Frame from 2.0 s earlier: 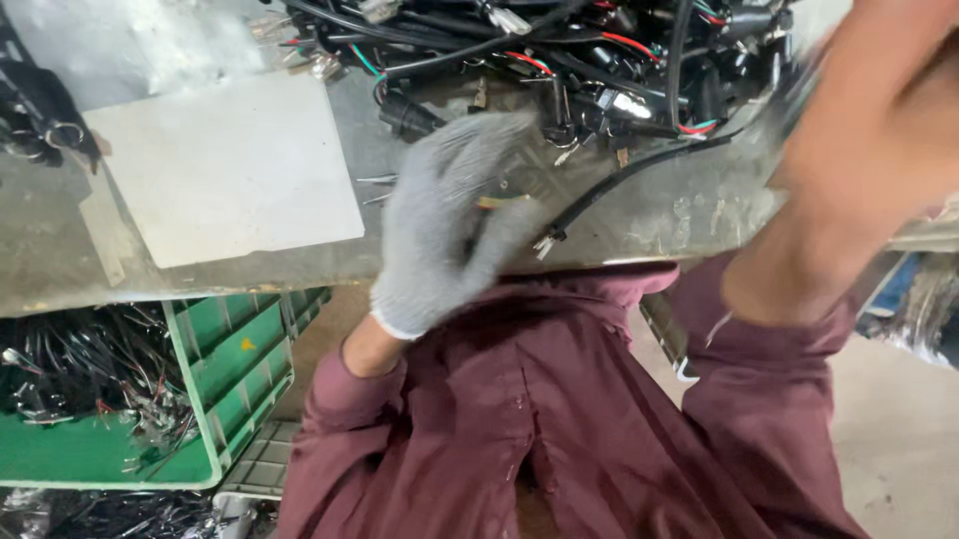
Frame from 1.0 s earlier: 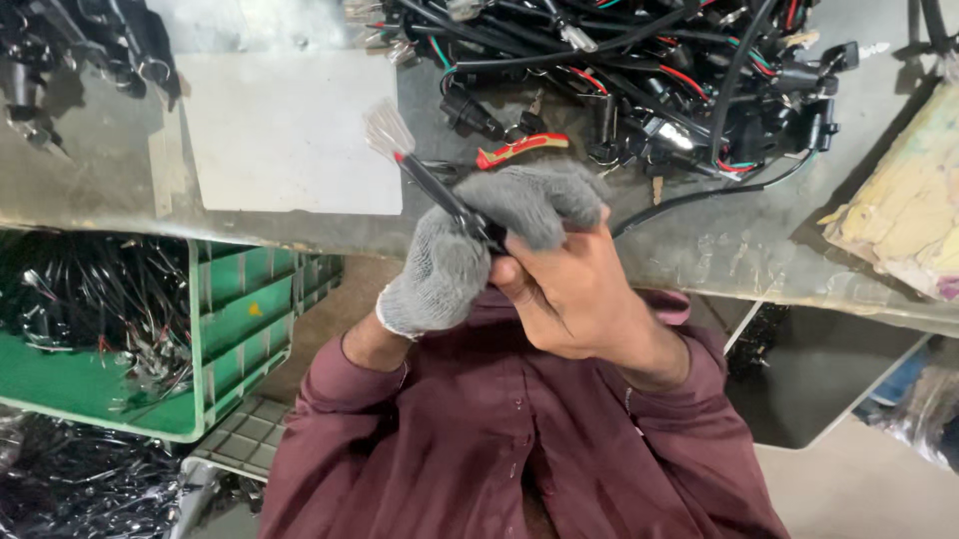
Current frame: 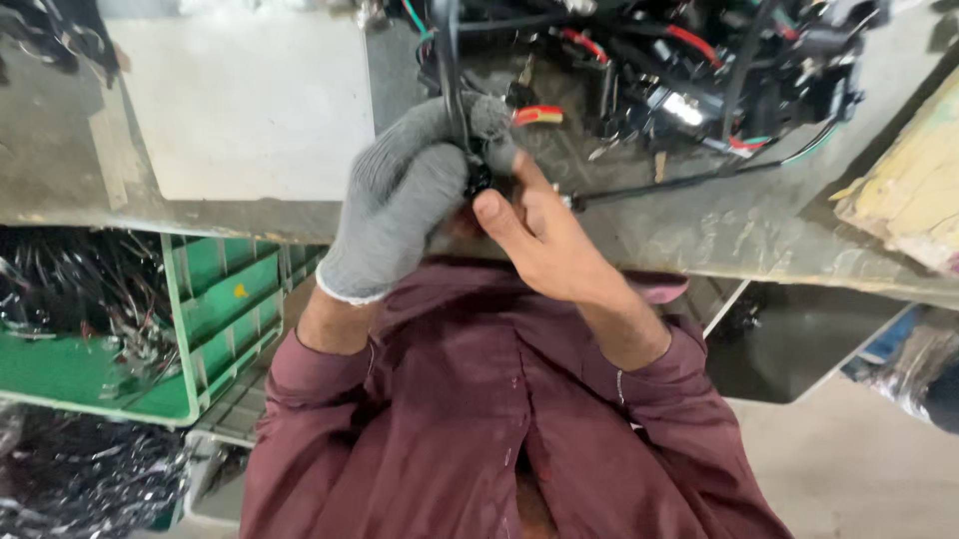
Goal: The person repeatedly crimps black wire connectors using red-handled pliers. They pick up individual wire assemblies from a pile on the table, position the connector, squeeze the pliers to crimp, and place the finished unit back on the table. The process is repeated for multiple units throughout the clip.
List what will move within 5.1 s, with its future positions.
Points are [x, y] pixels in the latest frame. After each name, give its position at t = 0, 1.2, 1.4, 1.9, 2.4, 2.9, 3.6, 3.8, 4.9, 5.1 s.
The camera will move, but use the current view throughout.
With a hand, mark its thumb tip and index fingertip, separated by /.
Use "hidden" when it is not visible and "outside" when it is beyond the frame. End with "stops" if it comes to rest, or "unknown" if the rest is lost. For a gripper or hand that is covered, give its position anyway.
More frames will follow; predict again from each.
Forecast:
red and yellow handled pliers: [527, 117] [527, 117] [527, 117] [527, 117] [482, 149] [518, 194] [510, 206] [518, 212] [505, 173] [505, 173]
black key switch wire assembly: [460, 120] [395, 132] [389, 151] [401, 132] [412, 127] [514, 191] [484, 160] [500, 160] [97, 66] [98, 28]
black key switch wire assembly: [494, 25] [494, 25] [494, 25] [494, 25] [494, 25] [494, 25] [494, 25] [494, 25] [494, 25] [505, 53]
left hand: [469, 164]/[478, 128] [512, 233]/[515, 182] [514, 260]/[523, 220] [463, 214]/[479, 180] [430, 221]/[432, 189] [443, 240]/[453, 154] [482, 242]/[429, 159] [468, 233]/[432, 164] [207, 131]/[102, 63] [367, 119]/[301, 39]
right hand: [486, 188]/[488, 129] [510, 222]/[501, 208] [501, 244]/[481, 220] [475, 220]/[499, 159] [485, 188]/[515, 132] [508, 196]/[511, 164] [491, 219]/[510, 191] [514, 209]/[528, 195] [535, 136]/[565, 77] [573, 52]/[585, 25]

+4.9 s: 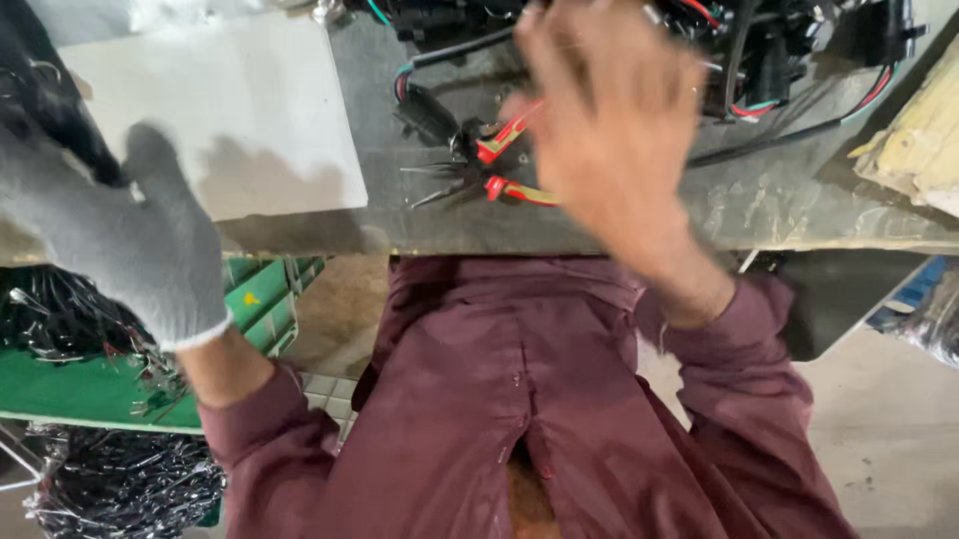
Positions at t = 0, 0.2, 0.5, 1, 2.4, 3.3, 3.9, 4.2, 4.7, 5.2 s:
red and yellow handled pliers: [487, 168] [487, 168] [487, 168] [487, 168] [487, 168] [487, 168] [487, 168] [487, 168] [480, 190] [586, 216]
black key switch wire assembly: [52, 105] [45, 69] stops
black key switch wire assembly: [457, 49] [466, 52] [457, 173] [445, 294] [417, 136] [351, 164] [342, 193] [345, 201] [221, 132] [460, 180]
left hand: [176, 159]/[57, 101] [343, 124]/[260, 49] [413, 249]/[434, 221] [469, 197]/[490, 168] [442, 178]/[465, 138] [488, 213]/[457, 156] [483, 271]/[491, 209] [476, 251]/[477, 230] [323, 195]/[332, 181] [473, 264]/[447, 184]
right hand: [522, 122]/[547, 56] [551, 30]/outside outside [429, 359]/[410, 343] [506, 183]/[507, 104] [511, 210]/[511, 162] [485, 257]/[455, 235] [473, 264]/[459, 211] [462, 230]/[517, 163] [515, 217]/[519, 200]

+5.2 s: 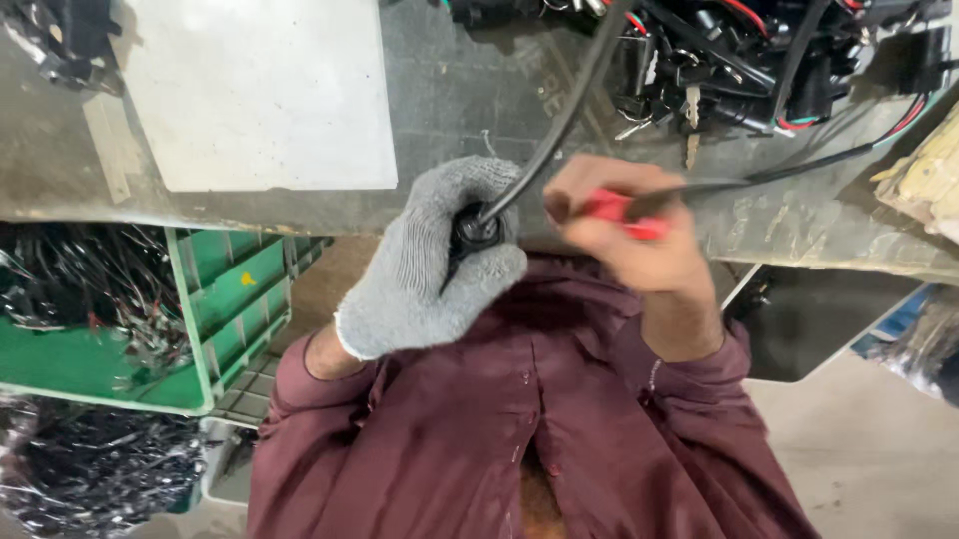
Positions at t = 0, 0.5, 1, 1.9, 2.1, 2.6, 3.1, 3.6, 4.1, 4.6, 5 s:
red and yellow handled pliers: [629, 213] [564, 186] [556, 199] [539, 195] [506, 162] [535, 119] stops
black key switch wire assembly: [539, 157] [608, 150] [586, 139] [595, 167] [516, 122] [329, 74] [91, 14] stops
black key switch wire assembly: [794, 169] [794, 169] [794, 169] [794, 169] [794, 169] [759, 191] [904, 149] [484, 335] [713, 332] [694, 221] [411, 167]
left hand: [504, 254]/[488, 170] [515, 260]/[490, 133] [500, 218]/[471, 152] [505, 251]/[494, 146] [445, 189]/[414, 133] [373, 147]/[328, 86] [593, 244]/[608, 216] [484, 155]/[495, 117] [580, 327]/[574, 238] [551, 276]/[572, 271] [530, 195]/[526, 168]
right hand: [553, 210]/[559, 192] [497, 185]/[559, 163] [519, 192]/[556, 174] [504, 214]/[530, 184] [495, 183]/[517, 137] [712, 204]/[737, 189] [948, 180]/[855, 155] [449, 338]/[460, 303] [739, 370]/[627, 303] outside/[914, 190] [526, 212]/[559, 161]

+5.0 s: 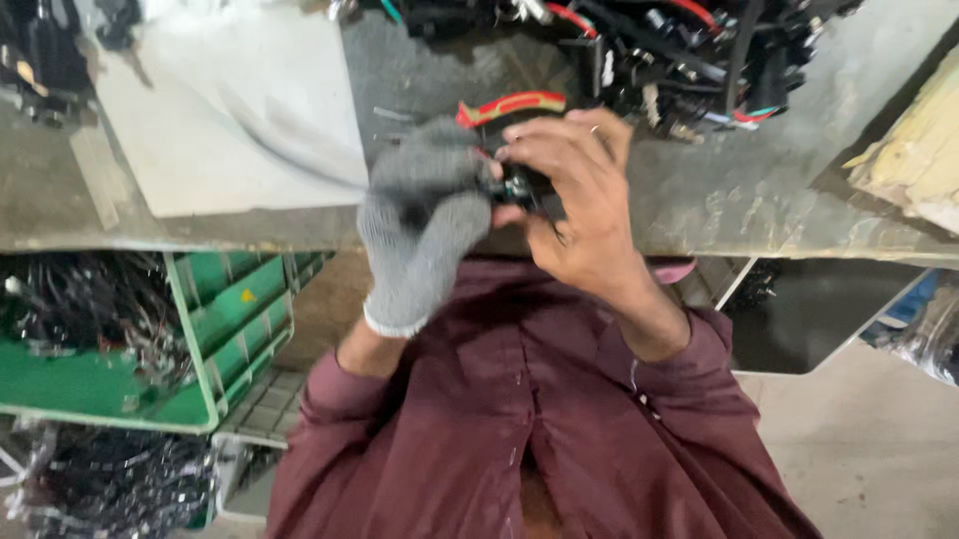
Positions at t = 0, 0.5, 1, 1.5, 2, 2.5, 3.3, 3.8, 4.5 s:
red and yellow handled pliers: [477, 120] [477, 120] [477, 120] [477, 120] [477, 120] [592, 162] [517, 197] [530, 196] [507, 212]
black key switch wire assembly: [360, 183] [378, 231] [395, 184] [453, 253] [412, 102] [493, 158] [494, 144] [515, 143] [527, 183]
left hand: [492, 201]/[486, 175] [523, 226]/[493, 194] [510, 216]/[502, 168] [511, 295]/[527, 254] [443, 180]/[447, 124] [450, 244]/[471, 196] [493, 242]/[441, 143] [458, 210]/[454, 149] [483, 260]/[462, 163]
right hand: [499, 217]/[525, 166] [537, 211]/[530, 163] [533, 206]/[518, 176] [513, 276]/[493, 262] [472, 220]/[503, 127] [539, 184]/[541, 137] [501, 211]/[513, 164] [525, 212]/[538, 175] [492, 222]/[502, 195]

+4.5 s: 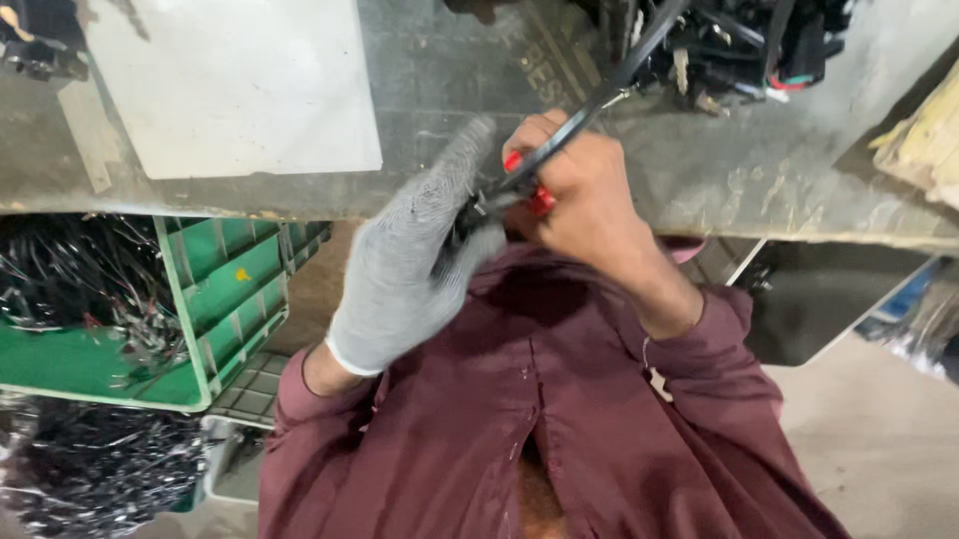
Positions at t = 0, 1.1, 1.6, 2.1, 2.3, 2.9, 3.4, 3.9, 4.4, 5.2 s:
red and yellow handled pliers: [524, 183] [499, 97] stops
black key switch wire assembly: hidden hidden hidden hidden outside outside outside outside [475, 148] [515, 126]
left hand: [498, 232]/[482, 125] [478, 445]/[494, 408] [367, 285]/[360, 282] [396, 250]/[400, 252] [360, 190]/[269, 132] outside outside [523, 175]/[497, 116] [219, 43]/[371, 16] [482, 86]/[529, 67]
right hand: [504, 197]/[517, 166] outside outside outside outside outside outside [595, 30]/[519, 66] [518, 162]/[531, 151] [521, 156]/[524, 170]

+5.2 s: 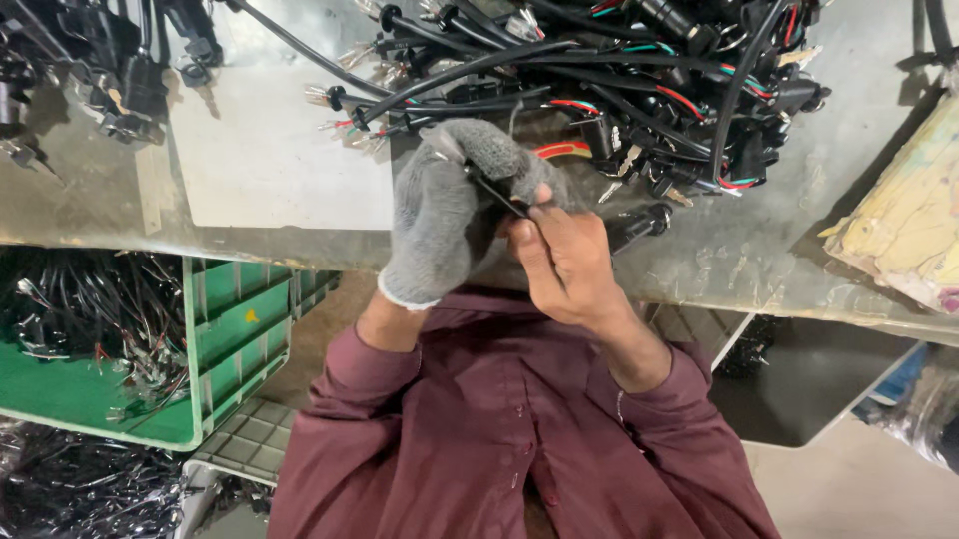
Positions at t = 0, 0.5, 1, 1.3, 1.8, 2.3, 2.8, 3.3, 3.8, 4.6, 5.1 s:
black key switch wire assembly: [509, 204] [528, 197] [613, 209] [612, 190] [618, 215] [523, 103] [446, 119] [438, 153] [452, 129] [503, 128] [574, 147]
left hand: [482, 175]/[520, 161] [502, 155]/[525, 157] [593, 250]/[604, 228] [576, 230]/[585, 233] [578, 255]/[591, 238] [530, 139]/[564, 141] [482, 156]/[479, 125] [492, 189]/[489, 167] [487, 168]/[503, 147] [496, 107]/[508, 90] [572, 159]/[577, 113]
right hand: [516, 227]/[518, 238] [536, 243]/[533, 233] [695, 197]/[621, 183] [732, 106]/[653, 124] [801, 82]/[792, 111] [798, 24]/outside [551, 197]/[513, 188] [531, 239]/[496, 197] [533, 207]/[499, 200] [553, 187]/[587, 149] [614, 107]/[640, 112]

